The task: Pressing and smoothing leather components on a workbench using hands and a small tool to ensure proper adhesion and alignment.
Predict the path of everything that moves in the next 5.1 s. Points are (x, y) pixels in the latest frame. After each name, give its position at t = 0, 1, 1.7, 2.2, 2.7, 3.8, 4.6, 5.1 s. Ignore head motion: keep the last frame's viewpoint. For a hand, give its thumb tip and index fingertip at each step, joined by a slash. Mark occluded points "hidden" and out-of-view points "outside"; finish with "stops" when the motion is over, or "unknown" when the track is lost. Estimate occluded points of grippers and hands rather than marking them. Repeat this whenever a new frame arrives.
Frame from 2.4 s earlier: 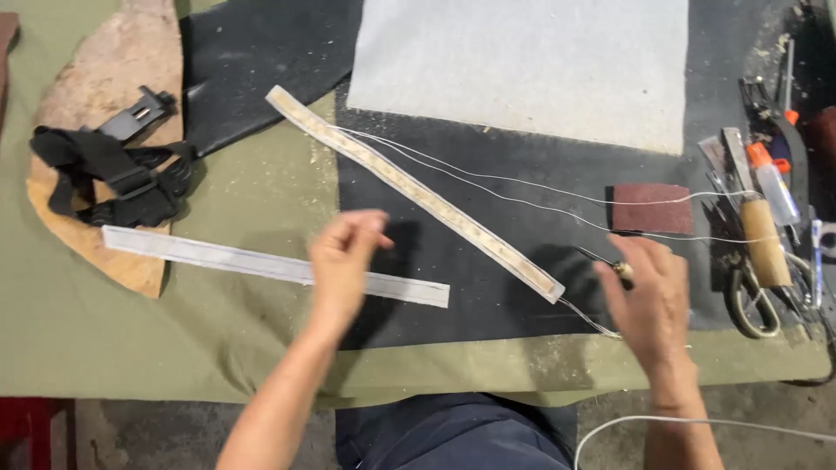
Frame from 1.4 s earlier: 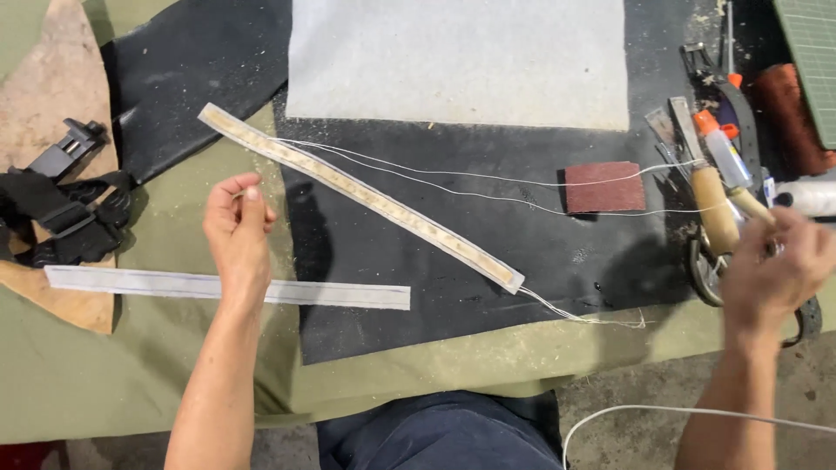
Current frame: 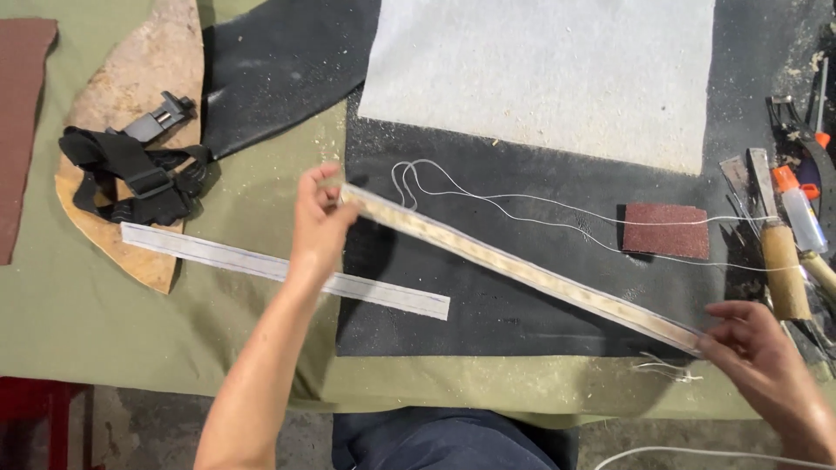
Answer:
stitched black leather strap with pale backing: (520, 270) (517, 283) (518, 282) (524, 283) (531, 282) (522, 279) (509, 276) (457, 261)
left hand: (354, 208)/(339, 170) (396, 278)/(385, 238) (412, 295)/(393, 242) (418, 292)/(402, 246) (464, 296)/(453, 256) (512, 324)/(503, 275) (371, 237)/(346, 204) (335, 225)/(315, 187)
right hand: (698, 341)/(706, 315) (433, 271)/(414, 254) (448, 273)/(427, 257) (475, 286)/(459, 267) (482, 287)/(465, 266) (532, 308)/(518, 285) (640, 324)/(651, 302) (567, 295)/(573, 264)

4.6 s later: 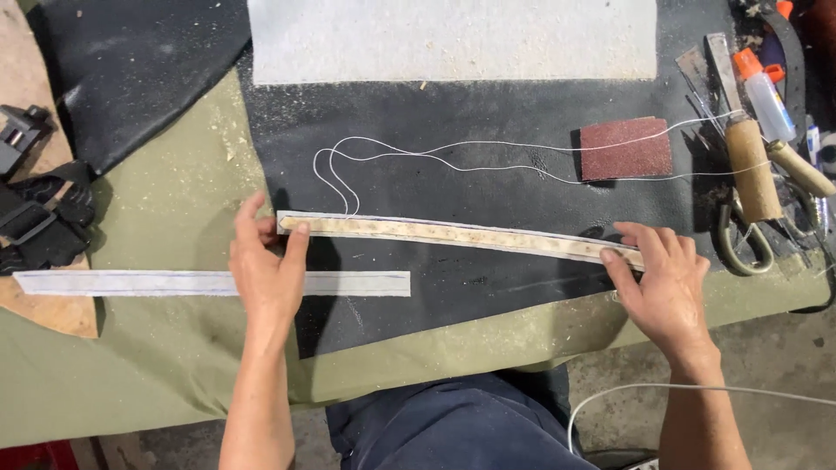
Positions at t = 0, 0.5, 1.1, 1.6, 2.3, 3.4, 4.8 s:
stitched black leather strap with pale backing: (464, 236) (401, 235) stops
left hand: (301, 227)/(263, 196) (253, 225)/(206, 190) (437, 269)/(423, 229) (451, 280)/(432, 234) (490, 292)/(471, 240) (520, 292)/(506, 247) (407, 280)/(419, 260)
right hand: (608, 257)/(617, 230) (528, 244)/(529, 209) (470, 245)/(438, 237) (508, 246)/(475, 241) (520, 254)/(493, 249) (572, 259)/(538, 260) (619, 271)/(626, 260)

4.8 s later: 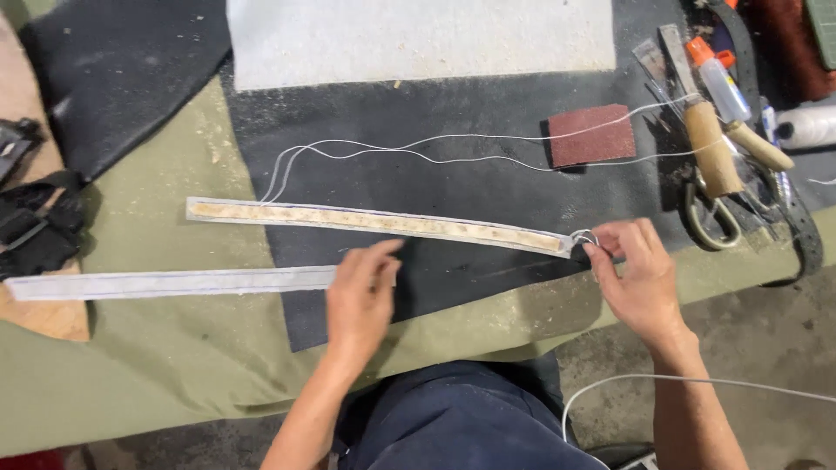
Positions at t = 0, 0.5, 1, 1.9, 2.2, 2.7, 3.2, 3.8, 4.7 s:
stitched black leather strap with pale backing: (381, 222) (387, 224) (388, 223) (398, 221) (408, 208) (425, 234) (417, 232) (414, 232) (408, 232)
left hand: (389, 265)/(400, 245) (267, 237)/(285, 218) (344, 244)/(342, 198) (357, 234)/(357, 196) (330, 223)/(351, 199) (342, 237)/(331, 214) (409, 255)/(387, 221) (466, 277)/(455, 228) (467, 280)/(459, 233)
right hand: (592, 248)/(598, 237) (532, 250)/(512, 225) (550, 273)/(535, 232) (537, 216)/(543, 208) (558, 194)/(581, 168) (562, 197)/(579, 174) (676, 201)/(712, 177) (486, 271)/(487, 223) (578, 235)/(587, 213)

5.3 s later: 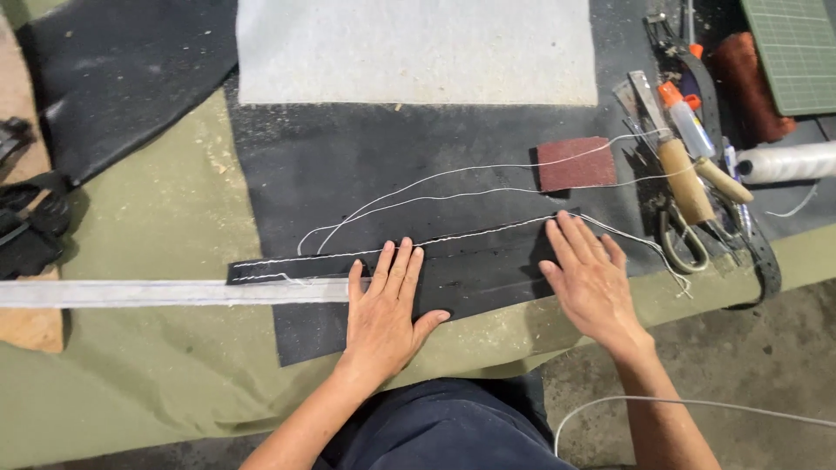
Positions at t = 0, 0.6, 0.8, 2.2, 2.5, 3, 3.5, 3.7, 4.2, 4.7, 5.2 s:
stitched black leather strap with pale backing: (408, 248) (405, 254) (407, 253) (398, 245) (414, 238) (425, 239) (418, 246) (418, 241) (421, 245) (413, 241) (411, 239)
long white thread: (470, 176) (470, 176) (470, 176) (338, 308) (351, 328) (184, 463) (100, 450) (170, 386) stops
left hand: (450, 313)/(419, 253) (262, 278)/(252, 286) (275, 277)/(241, 259) (252, 331)/(236, 262) (267, 350)/(276, 269) outside/(128, 387) outside outside (330, 286)/(296, 238) (319, 275)/(298, 231) (205, 238)/(206, 237)
right hand: (543, 265)/(549, 225) (435, 257)/(429, 248) (344, 270)/(335, 252) (321, 244)/(317, 238) (333, 236)/(329, 227) (336, 234)/(342, 231) (325, 242)/(320, 222) (383, 223)/(369, 203) (369, 282)/(351, 251) (334, 276)/(326, 247) (330, 253)/(314, 240)

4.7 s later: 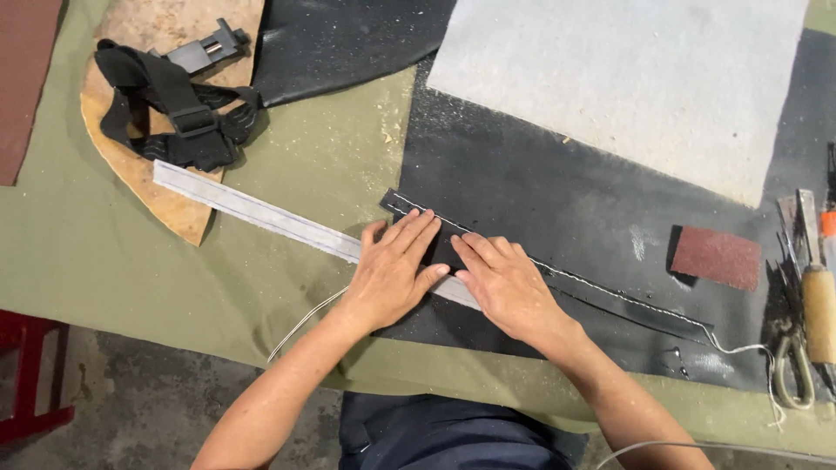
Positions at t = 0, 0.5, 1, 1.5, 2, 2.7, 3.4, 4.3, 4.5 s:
left hand: (448, 271)/(438, 223) (362, 199)/(358, 197) (407, 196)/(377, 153) (407, 195)/(377, 148) (406, 196)/(380, 149) (488, 333)/(485, 297) (443, 308)/(455, 295) (462, 286)/(443, 222) (457, 286)/(443, 223)
right hand: (459, 278)/(457, 247) (462, 254)/(447, 236) (445, 222)/(414, 208) (477, 239)/(448, 228) (543, 282)/(513, 271) (496, 273)/(438, 267) (472, 249)/(462, 221) (471, 275)/(483, 236) (440, 281)/(444, 235)

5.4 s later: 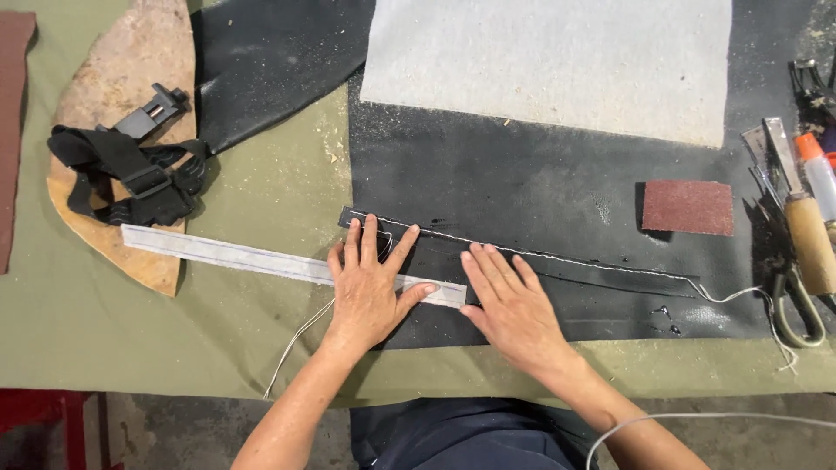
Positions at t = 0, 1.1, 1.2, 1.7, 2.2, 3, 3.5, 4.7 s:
left hand: (434, 289)/(415, 230) (291, 280)/(307, 268) (382, 305)/(384, 269) (382, 338)/(369, 263) (395, 253)/(389, 221) (424, 273)/(417, 232) (437, 278)/(424, 231) (497, 298)/(482, 251)
right hand: (462, 310)/(463, 258) (531, 310)/(519, 287) (479, 332)/(451, 302) (439, 389)/(394, 305) (417, 272)/(404, 243) (465, 304)/(463, 264) (446, 300)/(447, 257) (502, 303)/(499, 262)

